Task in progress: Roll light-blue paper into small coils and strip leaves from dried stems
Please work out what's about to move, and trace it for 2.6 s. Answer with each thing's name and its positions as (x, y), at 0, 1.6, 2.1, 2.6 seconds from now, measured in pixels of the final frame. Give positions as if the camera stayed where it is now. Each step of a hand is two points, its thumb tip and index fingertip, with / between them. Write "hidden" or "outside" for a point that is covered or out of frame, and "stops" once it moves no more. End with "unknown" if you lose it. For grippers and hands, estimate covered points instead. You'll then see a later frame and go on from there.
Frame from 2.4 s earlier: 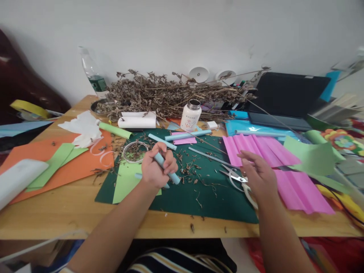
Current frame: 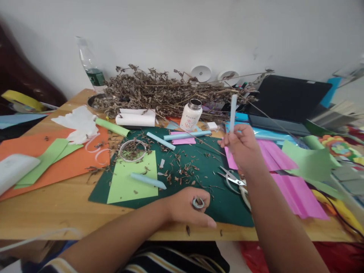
light-blue paper tube: (198, 203) hidden (206, 210) (205, 210)
thin translucent stick: (232, 129) hidden (235, 215) (217, 169)

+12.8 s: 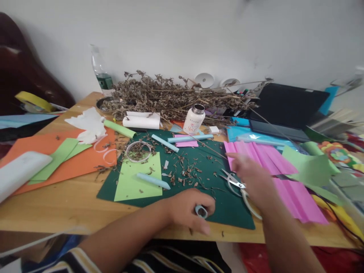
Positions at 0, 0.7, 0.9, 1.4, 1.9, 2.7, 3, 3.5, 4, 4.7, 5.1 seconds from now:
light-blue paper tube: (201, 212) (179, 165) (186, 162) (198, 175) (196, 177) (194, 168) (191, 168) (192, 170) (192, 170) (201, 177) (200, 181)
left hand: (211, 229)/(203, 219) (172, 146)/(181, 152) (185, 157)/(189, 159) (198, 179)/(205, 170) (197, 177)/(204, 173) (195, 169)/(196, 167) (193, 169)/(194, 165) (193, 172)/(193, 167) (196, 175)/(196, 166) (201, 183)/(205, 175) (204, 189)/(203, 180)
right hand: (227, 165)/(220, 156) (205, 155)/(199, 152) (193, 167)/(189, 157) (190, 169)/(186, 165) (191, 170)/(185, 166) (199, 169)/(196, 164) (199, 168)/(194, 171) (197, 170)/(196, 174) (222, 151)/(219, 150) (210, 158)/(210, 158) (209, 156)/(209, 152)

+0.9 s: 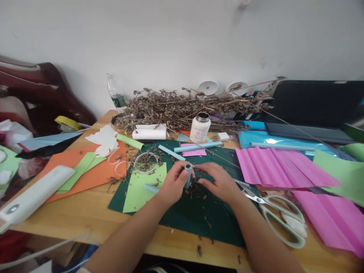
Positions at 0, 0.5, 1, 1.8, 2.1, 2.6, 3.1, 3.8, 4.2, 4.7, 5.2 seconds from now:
light-blue paper tube: (188, 174) (202, 189) (200, 190) (198, 180) (196, 180) (197, 181) (195, 182) (205, 190) (204, 195) (203, 191) (203, 187)
left hand: (187, 169)/(192, 171) (202, 193)/(209, 182) (200, 191)/(208, 186) (199, 182)/(201, 179) (198, 181)/(199, 177) (199, 184)/(199, 179) (200, 188)/(199, 178) (205, 197)/(209, 189) (208, 204)/(207, 194) (209, 202)/(204, 189) (205, 195)/(203, 193)
right hand: (199, 179)/(195, 167) (196, 181)/(191, 176) (196, 182)/(190, 177) (204, 181)/(201, 176) (205, 180)/(200, 183) (203, 182)/(202, 186) (233, 159)/(229, 158) (220, 167)/(220, 168) (219, 166)/(218, 161) (206, 181)/(202, 174) (208, 197)/(198, 178)

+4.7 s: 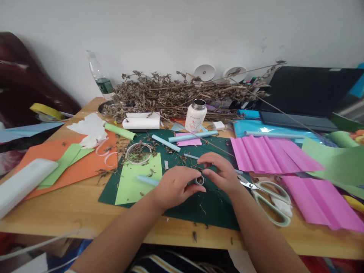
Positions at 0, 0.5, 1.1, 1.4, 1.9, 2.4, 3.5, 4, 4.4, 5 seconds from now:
light-blue paper tube: (199, 180) (198, 176) (196, 174) (197, 177) (195, 174) (194, 170) (190, 163) (172, 154) (179, 157) (192, 178)
left hand: (205, 191)/(200, 178) (201, 184)/(199, 182) (199, 183)/(201, 180) (198, 182)/(201, 174) (197, 181)/(197, 180) (190, 182)/(193, 168) (186, 165)/(185, 163) (171, 150)/(169, 140) (179, 163)/(181, 150) (199, 182)/(192, 181)
right hand: (202, 170)/(197, 163) (205, 185)/(194, 167) (196, 179)/(184, 164) (191, 180)/(181, 164) (192, 177)/(182, 164) (192, 174)/(185, 158) (197, 170)/(188, 161) (192, 170)/(191, 165) (192, 172)/(190, 174) (207, 171)/(206, 173)

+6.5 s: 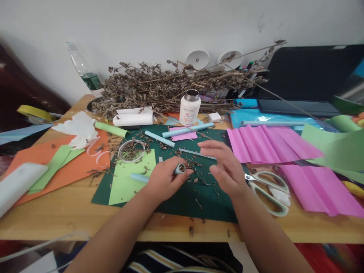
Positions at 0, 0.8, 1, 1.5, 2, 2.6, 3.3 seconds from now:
light-blue paper tube: (180, 169) (161, 168) (164, 171) (167, 169) (184, 175) (189, 176) (185, 178)
left hand: (189, 171)/(186, 169) (155, 162)/(168, 177) (150, 165)/(172, 182) (159, 154)/(174, 175) (176, 166)/(190, 183) (187, 169)/(191, 185) (178, 169)/(196, 180)
right hand: (208, 165)/(198, 156) (191, 164)/(191, 166) (192, 163)/(191, 164) (193, 163)/(191, 164) (199, 163)/(197, 161) (194, 177)/(187, 177) (199, 183)/(191, 168)

